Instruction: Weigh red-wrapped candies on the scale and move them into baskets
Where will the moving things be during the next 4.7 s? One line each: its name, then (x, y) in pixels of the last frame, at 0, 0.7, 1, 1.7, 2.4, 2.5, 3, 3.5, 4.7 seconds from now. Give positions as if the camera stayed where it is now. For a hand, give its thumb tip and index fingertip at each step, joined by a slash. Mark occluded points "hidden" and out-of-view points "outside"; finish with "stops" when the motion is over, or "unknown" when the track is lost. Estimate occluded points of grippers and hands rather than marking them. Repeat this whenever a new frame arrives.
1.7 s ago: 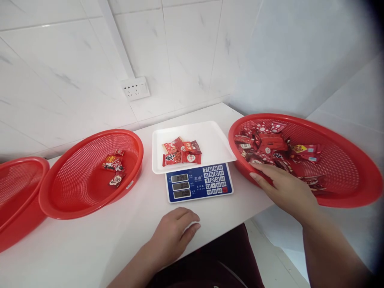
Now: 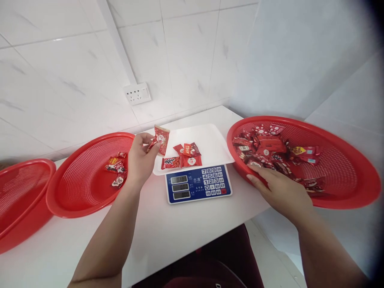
red and gold patterned packet: (160, 139) (202, 244) (200, 246) (198, 251) (191, 238) (193, 239) (184, 198) hidden hidden
red packet with black lettering: (172, 162) (172, 162) (172, 162) (172, 162) (172, 162) (172, 162) (172, 162) hidden (149, 165)
red packet with round white label: (192, 161) (192, 161) (192, 161) (192, 161) (192, 161) (192, 161) (192, 161) (194, 160) (154, 144)
small orange-red candy: (188, 149) (188, 149) (188, 149) (188, 149) (188, 149) (188, 149) (188, 149) hidden (162, 138)
left hand: (159, 143)/(153, 139) (198, 254)/(203, 230) (200, 244)/(199, 231) (201, 253)/(204, 240) (191, 244)/(197, 243) (194, 244)/(200, 243) (178, 206)/(186, 201) (199, 165)/(195, 144) (148, 134)/(155, 145)
right hand: (250, 174)/(249, 166) (251, 174)/(250, 167) (250, 174)/(249, 167) (249, 175)/(251, 166) (250, 175)/(253, 166) (250, 175)/(253, 165) (250, 176)/(252, 166) (250, 174)/(251, 166) (260, 177)/(259, 163)

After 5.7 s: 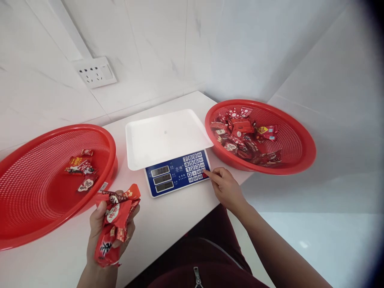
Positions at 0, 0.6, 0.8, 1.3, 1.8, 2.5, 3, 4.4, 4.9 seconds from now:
red packet with black lettering: (107, 247) (113, 237) (114, 241) (126, 252) (155, 226) (148, 166) (135, 165) (158, 271) (153, 270)
red packet with round white label: (116, 213) (121, 205) (122, 208) (136, 217) (163, 197) hidden hidden (173, 229) (180, 220)
small orange-red candy: (130, 194) (135, 187) (138, 189) (151, 198) hidden hidden (164, 128) stops
small red candy with round emblem: hidden hidden hidden hidden hidden (154, 143) (167, 146) stops
dark red candy with white label: hidden hidden hidden hidden hidden hidden (135, 143) (146, 155) (146, 155)
left hand: (106, 203)/(117, 194) (113, 194)/(124, 188) (113, 196)/(124, 190) (127, 203)/(140, 208) (153, 183)/(164, 191) (133, 135)/(146, 145) (119, 136)/(129, 142) (184, 240)/(189, 235) (172, 239)/(182, 211)
right hand: (214, 178)/(202, 171) (212, 176)/(203, 172) (212, 177)/(202, 172) (191, 200)/(182, 190) (168, 205)/(163, 182) (158, 148)/(156, 131) (170, 143)/(166, 130) (172, 228)/(169, 226) (180, 222)/(174, 213)

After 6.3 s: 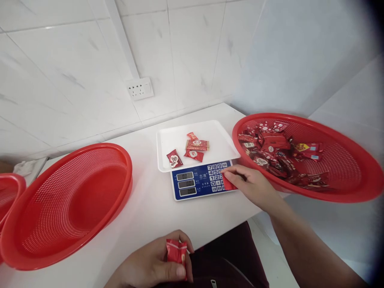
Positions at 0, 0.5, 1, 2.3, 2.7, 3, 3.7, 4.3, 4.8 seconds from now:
red packet with black lettering: (177, 254) (157, 180) (184, 148) stops
red packet with round white label: (229, 180) (237, 208) (242, 214) (222, 189) (204, 159) (193, 157) stops
red plastic basket: (69, 205) (69, 205) (69, 205) (69, 205) (69, 205) (69, 205) (69, 205) (69, 205) (91, 183)
left hand: (185, 274)/(193, 257) (166, 180)/(160, 173) (188, 142)/(180, 136) (201, 233)/(203, 236) (197, 234)/(199, 235) (195, 236)/(197, 237) (198, 237)/(201, 237) (154, 201)/(153, 189) (155, 171)/(147, 157)
right hand: (224, 173)/(221, 176) (235, 204)/(228, 205) (241, 210)/(230, 209) (223, 192)/(218, 180) (205, 160)/(198, 154) (197, 158)/(194, 153) (252, 165)/(250, 155) (256, 168)/(254, 158) (256, 169)/(254, 160)

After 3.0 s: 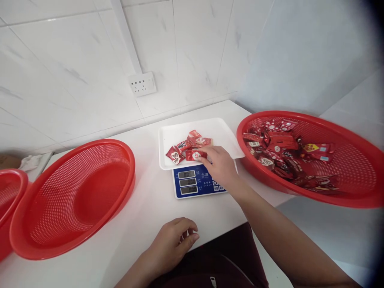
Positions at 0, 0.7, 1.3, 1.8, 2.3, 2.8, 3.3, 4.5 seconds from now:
red packet with round white label: (195, 155) (196, 157) (196, 157) (196, 157) (196, 157) (196, 157) (204, 149) hidden
dark red candy with white label: (175, 155) (175, 155) (175, 155) (175, 155) (153, 148) (133, 141) (114, 177) (114, 177)
red plastic basket: (75, 198) (75, 198) (75, 198) (92, 179) (86, 183) stops
left hand: (195, 235)/(198, 235) (198, 236)/(201, 235) (155, 199)/(154, 187) (156, 168)/(149, 154) (189, 148)/(184, 145) (144, 143)/(133, 134) (216, 160)/(213, 138) (197, 134)/(193, 130)
right hand: (199, 156)/(197, 151) (257, 165)/(256, 155) (261, 168)/(259, 157) (260, 169)/(259, 160) (259, 171)/(257, 161) (258, 170)/(254, 161) stops

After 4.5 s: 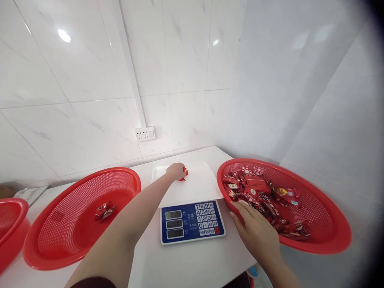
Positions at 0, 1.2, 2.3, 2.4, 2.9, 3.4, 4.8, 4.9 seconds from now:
dark red candy with white label: hidden hidden hidden hidden hidden (228, 192) (172, 189) (172, 189)
small red and black candy: hidden hidden hidden hidden hidden hidden (192, 202) (187, 215)
right hand: (234, 212)/(232, 203) (267, 228)/(252, 200) (275, 206)/(265, 186) (272, 218)/(262, 189) (267, 207)/(263, 197) (229, 184)/(227, 177) (185, 180)/(183, 178) (185, 186)/(180, 184)

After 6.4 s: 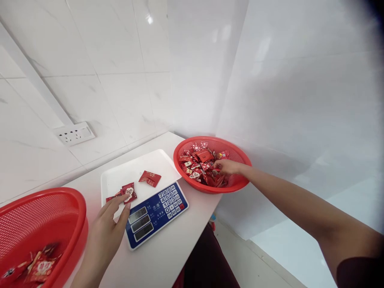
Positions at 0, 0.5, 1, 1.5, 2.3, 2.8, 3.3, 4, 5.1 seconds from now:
small red and black candy: (113, 199) (113, 199) (113, 199) (113, 199) (113, 199) (114, 199) (114, 199) (127, 179) (127, 181)
red and white candy packet: hidden hidden hidden (170, 213) (140, 184) (139, 188) stops
red and cream biscuit packet: hidden (217, 182) (206, 188) (187, 198) (199, 193) (197, 194) (198, 195) (198, 197) (163, 265)
left hand: (128, 204)/(129, 196) (133, 208)/(132, 198) (135, 211)/(134, 201) (171, 215)/(170, 201) (145, 191)/(147, 184) (130, 195)/(134, 192) (113, 206)/(116, 193) (130, 179)/(130, 171) (162, 263)/(165, 261)
right hand: (213, 171)/(212, 169) (226, 189)/(211, 179) unknown

